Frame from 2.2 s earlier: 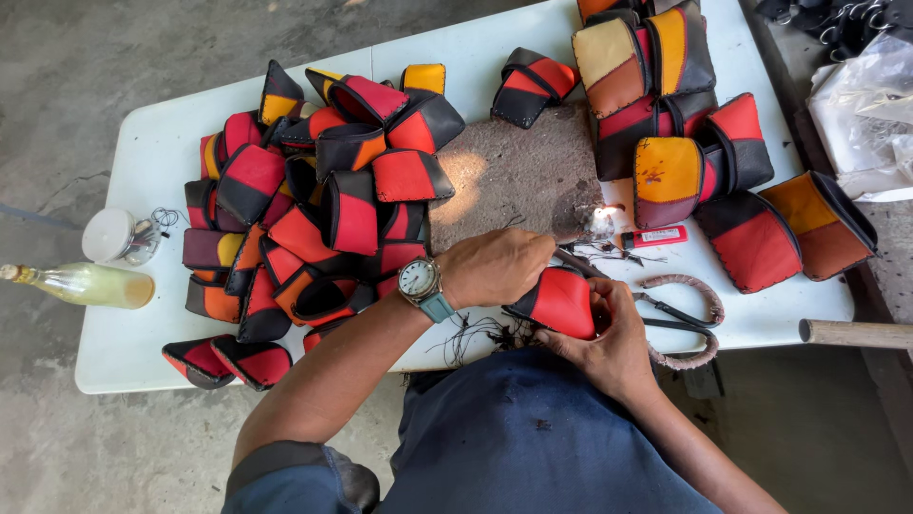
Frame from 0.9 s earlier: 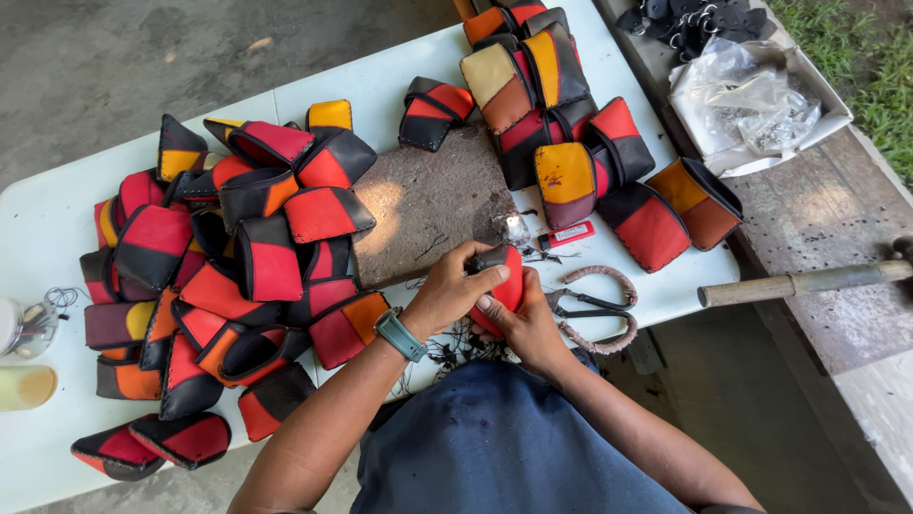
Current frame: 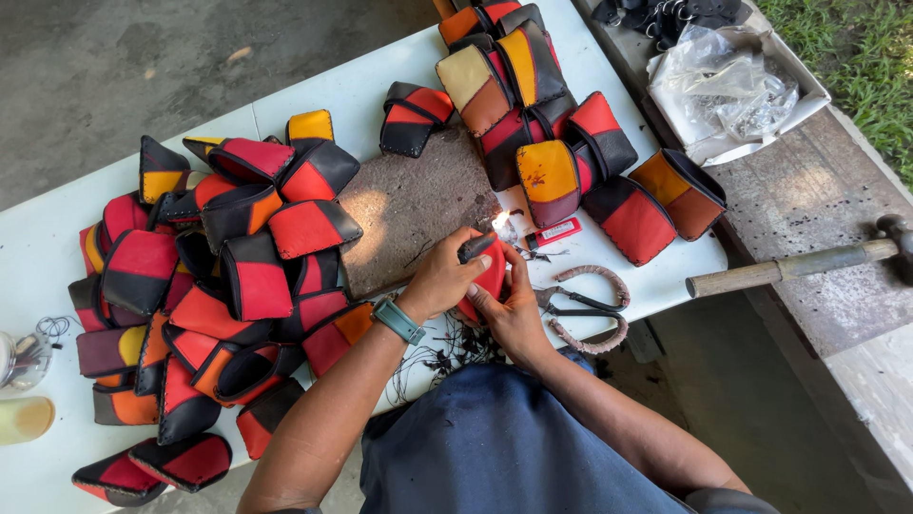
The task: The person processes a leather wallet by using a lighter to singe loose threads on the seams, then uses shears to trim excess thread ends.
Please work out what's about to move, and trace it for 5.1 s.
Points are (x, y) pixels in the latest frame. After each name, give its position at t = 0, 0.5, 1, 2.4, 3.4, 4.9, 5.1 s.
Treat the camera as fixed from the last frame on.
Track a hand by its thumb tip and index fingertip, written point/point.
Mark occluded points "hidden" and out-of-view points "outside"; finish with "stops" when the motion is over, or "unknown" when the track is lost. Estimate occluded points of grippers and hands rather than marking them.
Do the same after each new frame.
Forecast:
red and black leather wallet: (482, 276) (482, 272) (481, 271) (454, 293) (468, 295) (474, 289) (475, 290)
left hand: (487, 260)/(483, 244) (489, 254)/(488, 246) (488, 253)/(488, 244) (430, 259)/(439, 267) (465, 316)/(457, 266) (483, 329)/(478, 244) (478, 323)/(486, 246)
right hand: (470, 287)/(494, 245) (470, 284)/(493, 241) (472, 284)/(493, 241) (468, 344)/(479, 267) (474, 325)/(495, 263) (484, 320)/(479, 273) (485, 320)/(481, 270)

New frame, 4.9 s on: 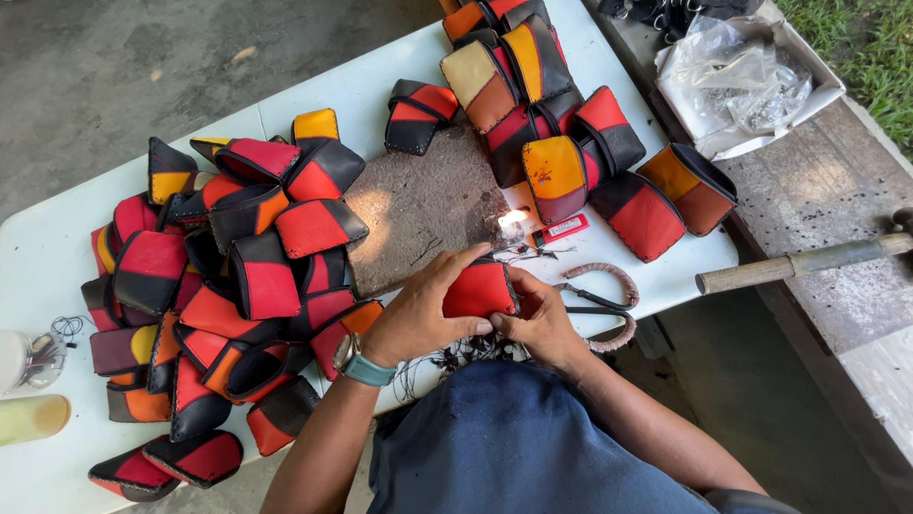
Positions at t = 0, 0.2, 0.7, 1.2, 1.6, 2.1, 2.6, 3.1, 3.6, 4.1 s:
red and black leather wallet: (481, 290) (482, 292) (479, 287) (484, 274) (486, 273) (488, 270) (483, 279) (487, 285) (492, 271) (497, 263)
left hand: (490, 331)/(485, 245) (485, 324)/(493, 247) (492, 278)/(494, 258) (487, 253)/(494, 245) (486, 248)/(493, 238) (487, 245)/(493, 237) (476, 253)/(479, 244) (472, 296)/(480, 243) (488, 274)/(493, 244) (498, 258)/(491, 237)
right hand: (491, 321)/(486, 274) (492, 322)/(487, 270) (493, 300)/(486, 274) (491, 274)/(487, 255) (493, 274)/(490, 255) (494, 270)/(489, 252) (483, 316)/(487, 258) (472, 324)/(498, 255) (477, 310)/(510, 245) (474, 301)/(511, 247)

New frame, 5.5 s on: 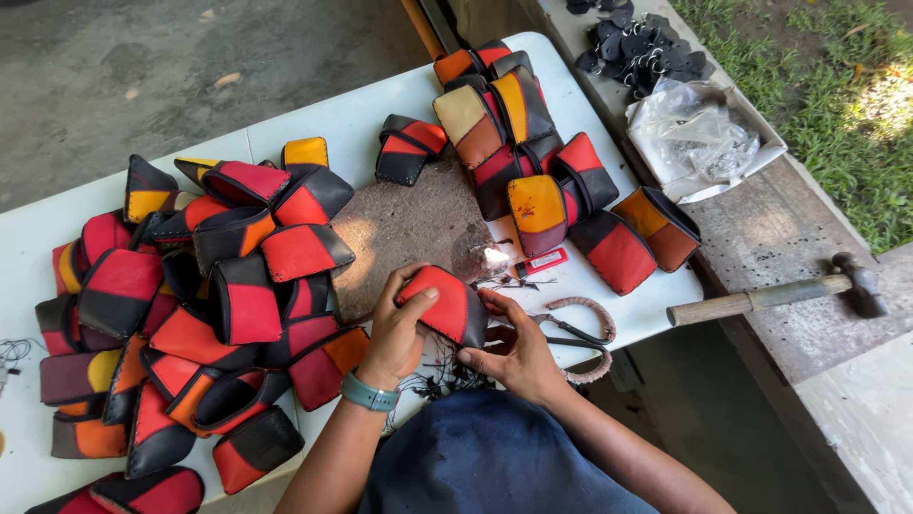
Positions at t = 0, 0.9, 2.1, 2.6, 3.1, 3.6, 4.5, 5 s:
red and black leather wallet: (444, 304) (462, 326) (467, 319) (470, 314) (472, 316) (467, 306) (479, 275) (479, 276)
left hand: (433, 293)/(430, 267) (464, 373)/(451, 294) (442, 294)/(452, 279) (469, 354)/(453, 272) (471, 349)/(464, 281) (468, 336)/(457, 277) (478, 272)/(482, 254) (478, 270)/(480, 254)
right hand: (463, 358)/(485, 291) (490, 364)/(495, 299) (493, 354)/(505, 285) (497, 348)/(519, 272) (493, 357)/(502, 274) (478, 336)/(490, 280) (485, 304)/(499, 268) (487, 302)/(497, 267)

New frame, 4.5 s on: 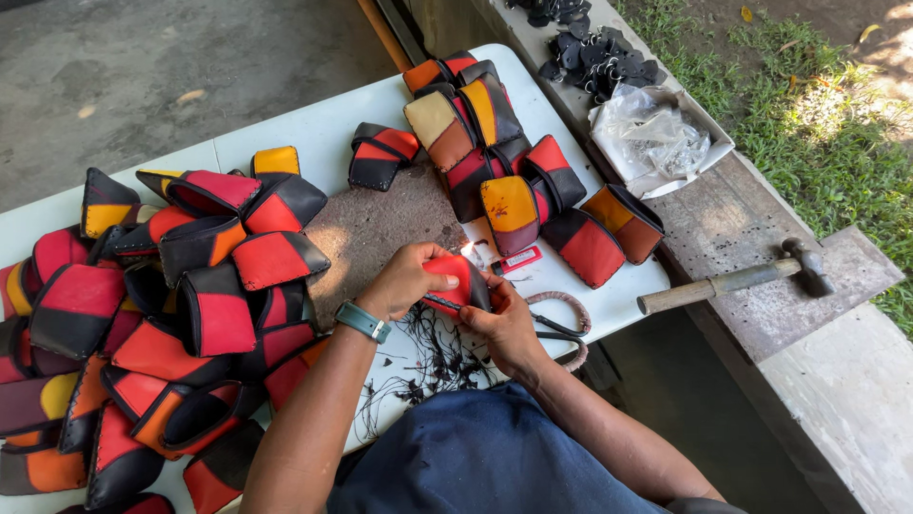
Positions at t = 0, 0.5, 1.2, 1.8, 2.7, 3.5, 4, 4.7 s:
red and black leather wallet: (455, 284) (455, 285) (452, 308) (462, 336) (445, 311) (456, 302) stops
left hand: (454, 281)/(457, 264) (454, 279)/(455, 265) (441, 304)/(437, 291) (451, 342)/(433, 315) (446, 321)/(438, 282) (454, 294)/(450, 276) stops
right hand: (462, 311)/(474, 277) (463, 309)/(472, 276) (466, 337)/(479, 290) (456, 356)/(461, 288) (448, 355)/(463, 297) (446, 323)/(456, 289) (445, 321)/(456, 287) (451, 333)/(456, 291)

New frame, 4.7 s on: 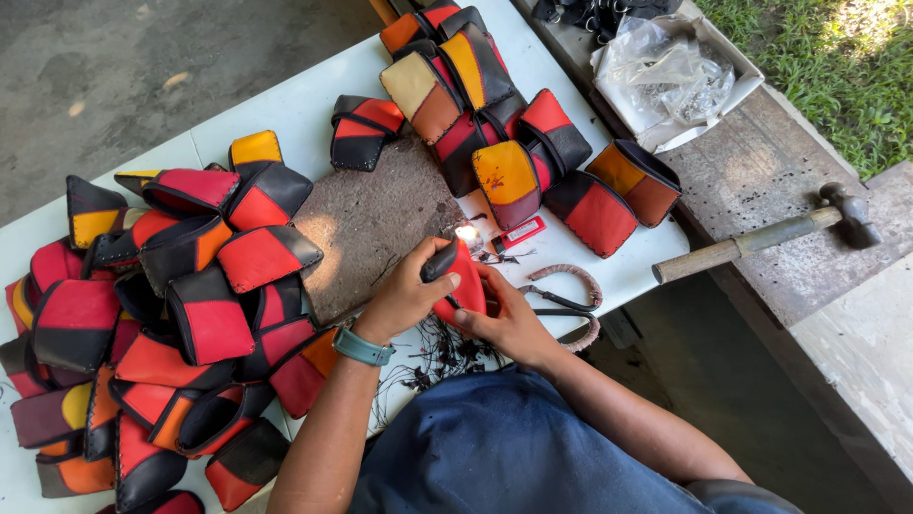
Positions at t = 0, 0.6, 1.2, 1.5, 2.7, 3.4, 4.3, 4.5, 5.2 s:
red and black leather wallet: (455, 280) (406, 329) (369, 331) (375, 324) (364, 338) (287, 369) (289, 342) stops
black wallet with red stripe: (357, 144) (357, 144) (357, 144) (357, 144) (357, 144) (357, 144) (371, 140) (366, 143) (385, 318)
left hand: (455, 276)/(451, 254) (397, 277)/(398, 251) (366, 268)/(368, 236) (366, 261)/(374, 236) (358, 272)/(376, 271) (324, 301)/(315, 300) (404, 169)/(352, 124) (383, 169)/(351, 136) (387, 371)/(385, 327)
right hand: (456, 315)/(460, 266) (439, 379)/(440, 337) (459, 380)/(470, 333) (452, 375)/(462, 329) (434, 358)/(426, 310) (454, 368)/(442, 347) (469, 360)/(459, 344) (470, 359)/(459, 343) (461, 340)/(453, 272)

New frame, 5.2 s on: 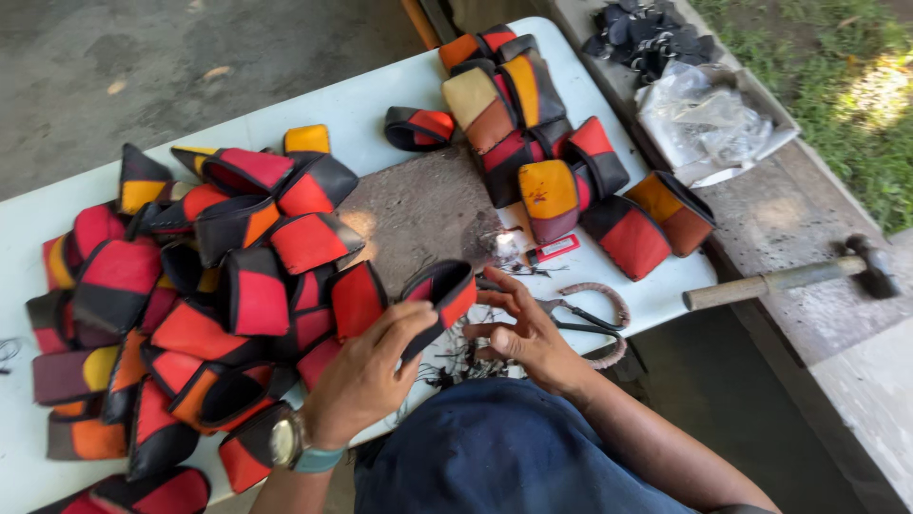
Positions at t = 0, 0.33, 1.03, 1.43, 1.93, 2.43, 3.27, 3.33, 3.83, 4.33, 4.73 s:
black wallet with red stripe: (435, 303) (480, 335) (493, 391) (503, 411) (500, 401) (506, 392) (480, 369) (478, 362) (472, 325) (459, 307) (461, 318)
shears with wrapped handles: (559, 311) (559, 311) (559, 311) (559, 311) (559, 311) (559, 311) (559, 311) (546, 312) (552, 320) (582, 345) (552, 359)
left hand: (425, 358)/(432, 312) (445, 359)/(451, 298) (490, 373)/(483, 341) (497, 380)/(490, 394) (499, 389)/(496, 382) (497, 350)/(488, 376) (475, 327)/(474, 354) (470, 318)/(468, 343) (466, 278)/(466, 300) (461, 262)/(460, 284) (475, 272)/(467, 292)
right hand: (499, 335)/(488, 275) (494, 339)/(481, 299) (500, 371)/(497, 346) (514, 384)/(511, 390) (531, 378)/(524, 373) (527, 365)/(531, 366) (548, 352)/(546, 329) (565, 339)/(564, 310) (585, 342)/(571, 306) (578, 385)/(598, 377) (555, 366)/(572, 394)

